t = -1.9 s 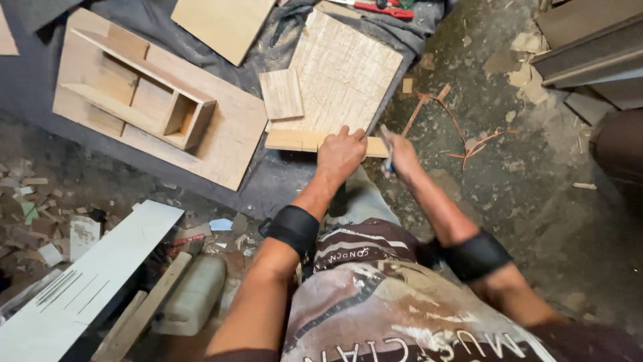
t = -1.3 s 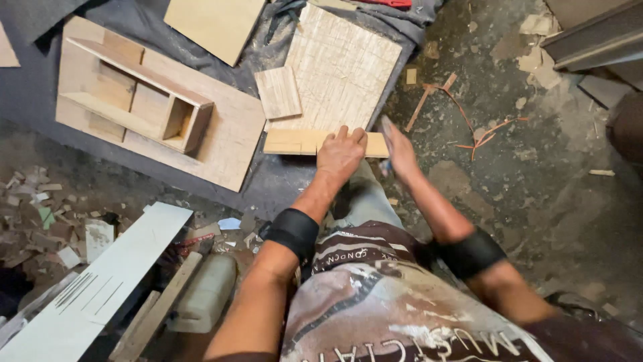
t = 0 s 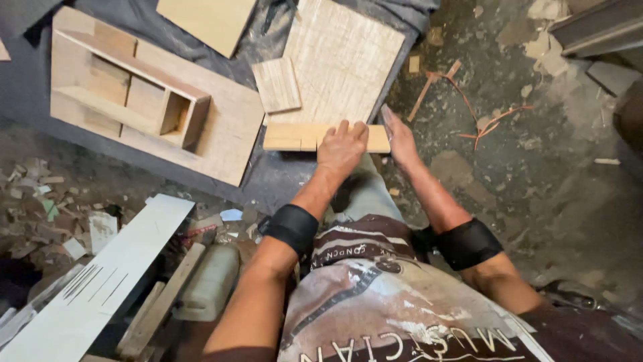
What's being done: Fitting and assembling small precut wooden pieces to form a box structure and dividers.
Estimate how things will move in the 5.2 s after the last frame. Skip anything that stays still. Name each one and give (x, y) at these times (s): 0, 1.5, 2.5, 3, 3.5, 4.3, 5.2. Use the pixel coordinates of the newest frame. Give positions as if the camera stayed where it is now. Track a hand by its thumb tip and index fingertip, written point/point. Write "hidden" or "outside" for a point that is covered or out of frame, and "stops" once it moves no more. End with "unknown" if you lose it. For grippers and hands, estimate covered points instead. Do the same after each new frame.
sanding block: (387, 129) (392, 146) (392, 165) (390, 148) (393, 147) (394, 148) (394, 157)
left hand: (359, 143)/(360, 134) (358, 142)/(362, 134) (360, 146)/(369, 124) stops
right hand: (395, 124)/(385, 116) (393, 159)/(396, 140) (399, 163)/(389, 153) (399, 153)/(392, 141) (383, 164)/(383, 143) (388, 173)/(392, 148) (390, 175)/(393, 142)

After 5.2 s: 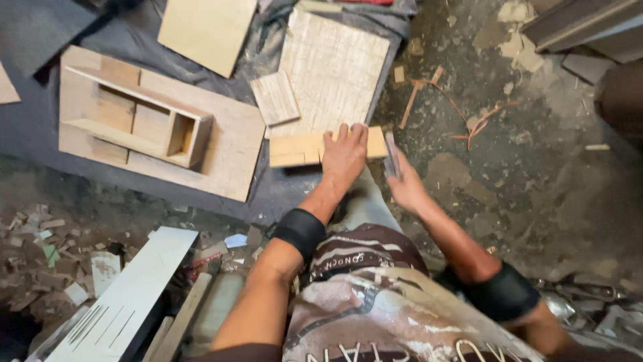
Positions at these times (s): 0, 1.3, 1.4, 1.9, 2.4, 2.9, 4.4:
thin rectangular wooden panel: (325, 147) (327, 146) (327, 146) (331, 151) (329, 152) (328, 153) (350, 183)
sanding block: (392, 155) (385, 136) (391, 161) (419, 135) (388, 151) (389, 134) (347, 138)
left hand: (358, 146)/(361, 128) (359, 145)/(363, 127) (358, 145)/(364, 125) (372, 173)/(365, 127) (361, 172)/(366, 125) (360, 170)/(365, 125) (366, 164)/(358, 154)
right hand: (390, 173)/(389, 141) (382, 166)/(380, 136) (391, 181)/(390, 146) (430, 139)/(415, 124) (385, 156)/(385, 138) (387, 150)/(390, 131) (366, 155)/(344, 139)

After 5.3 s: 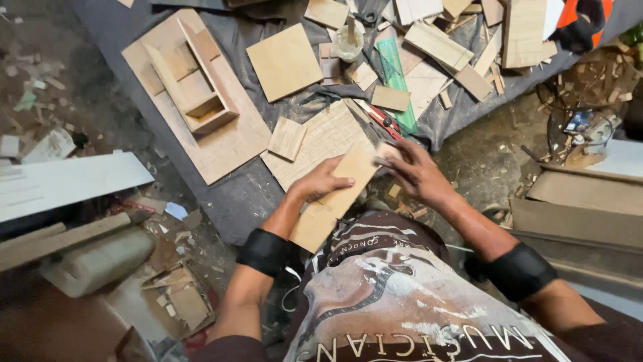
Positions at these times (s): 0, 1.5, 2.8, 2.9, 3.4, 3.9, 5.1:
thin rectangular wooden panel: (336, 195) (320, 169) (312, 182) (310, 182) (259, 192) (153, 202) (61, 98)
sanding block: (388, 156) (369, 157) (362, 169) (358, 169) (338, 139) (351, 125) (351, 125)
left hand: (355, 182)/(360, 161) (341, 174)/(327, 143) (336, 182)/(316, 154) (335, 182)/(312, 153) (270, 197)/(223, 151) (142, 204)/(132, 183) (60, 91)/(54, 66)
right hand: (394, 173)/(387, 158) (360, 161)/(354, 145) (355, 171)/(338, 159) (363, 176)/(348, 165) (317, 161)/(307, 137) (169, 241)/(170, 199) (120, 157)/(131, 142)

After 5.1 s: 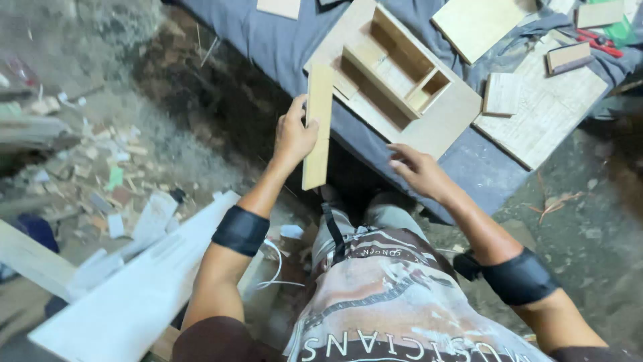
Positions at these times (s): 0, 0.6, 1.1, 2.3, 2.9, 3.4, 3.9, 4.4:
thin rectangular wooden panel: (318, 126) (325, 43) (331, 38) (335, 43) (335, 44) (335, 41) (332, 47) (337, 40)
left hand: (316, 119)/(308, 94) (334, 40)/(332, 17) (342, 31)/(350, 10) (360, 17)/outside (362, 18)/(378, 5) (362, 11)/(363, 5) (352, 22)/(356, 16) (354, 22)/(377, 5)
right hand: (392, 164)/(389, 147) (463, 132)/(464, 125) (457, 118)/(461, 115) (440, 99)/(440, 95) (442, 90)/(437, 88) (443, 88)/(434, 90) stops

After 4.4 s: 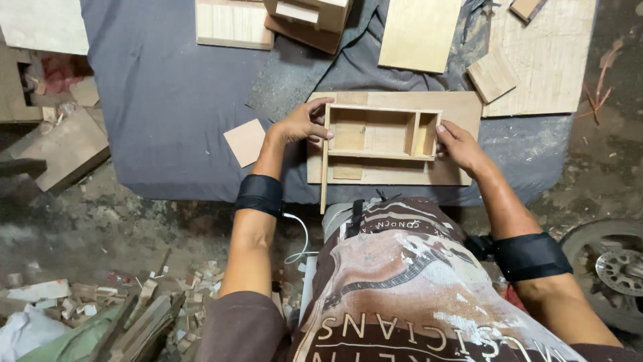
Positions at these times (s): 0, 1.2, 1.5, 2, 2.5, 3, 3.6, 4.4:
thin rectangular wooden panel: (325, 157) (325, 167) (326, 171) (329, 165) (321, 169) (319, 172) (318, 180) (319, 171)
dark green pen: hidden hidden hidden hidden hidden outside outside (360, 187)
left hand: (329, 138)/(334, 102) (333, 132)/(324, 127) (332, 128)/(321, 127) (328, 127)/(324, 130) (315, 126)/(322, 128) (321, 136)/(315, 133) (318, 143)/(316, 133) (320, 136)/(320, 138)
right hand: (439, 128)/(432, 126) (437, 128)/(432, 122) (487, 77)/(480, 71) outside outside outside outside (364, 193)/(364, 182)

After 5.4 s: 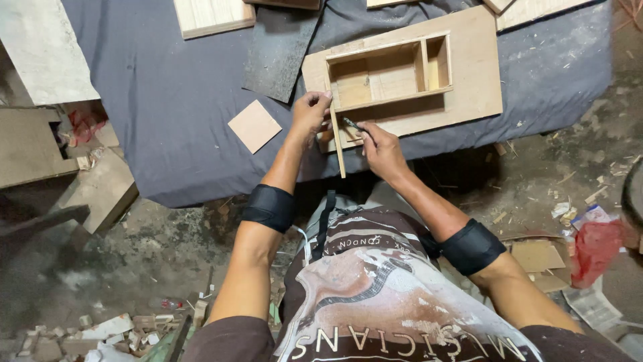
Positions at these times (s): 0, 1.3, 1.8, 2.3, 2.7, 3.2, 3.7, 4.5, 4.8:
thin rectangular wooden panel: (337, 136) (334, 121) (335, 119) (334, 117) (335, 118) (335, 121) hidden hidden hidden
dark green pen: (358, 128) (455, 46) (456, 48) (460, 32) (459, 27) (454, 35) (462, 34) (457, 38) (456, 39)
left hand: (329, 93)/(330, 99) (333, 81)/(323, 55) (334, 86)/(331, 58) (333, 84)/(330, 57) (334, 86)/(329, 54) (333, 76)/(320, 54) (428, 96)/(435, 17) (429, 97)/(438, 22) (428, 97)/(439, 21)
right hand: (362, 134)/(359, 124) (447, 63)/(449, 53) (446, 62)/(448, 51) (451, 54)/(451, 42) (441, 57)/(452, 34) (443, 57)/(449, 36) (444, 54)/(453, 38) (438, 58)/(445, 60) (439, 58)/(444, 59)

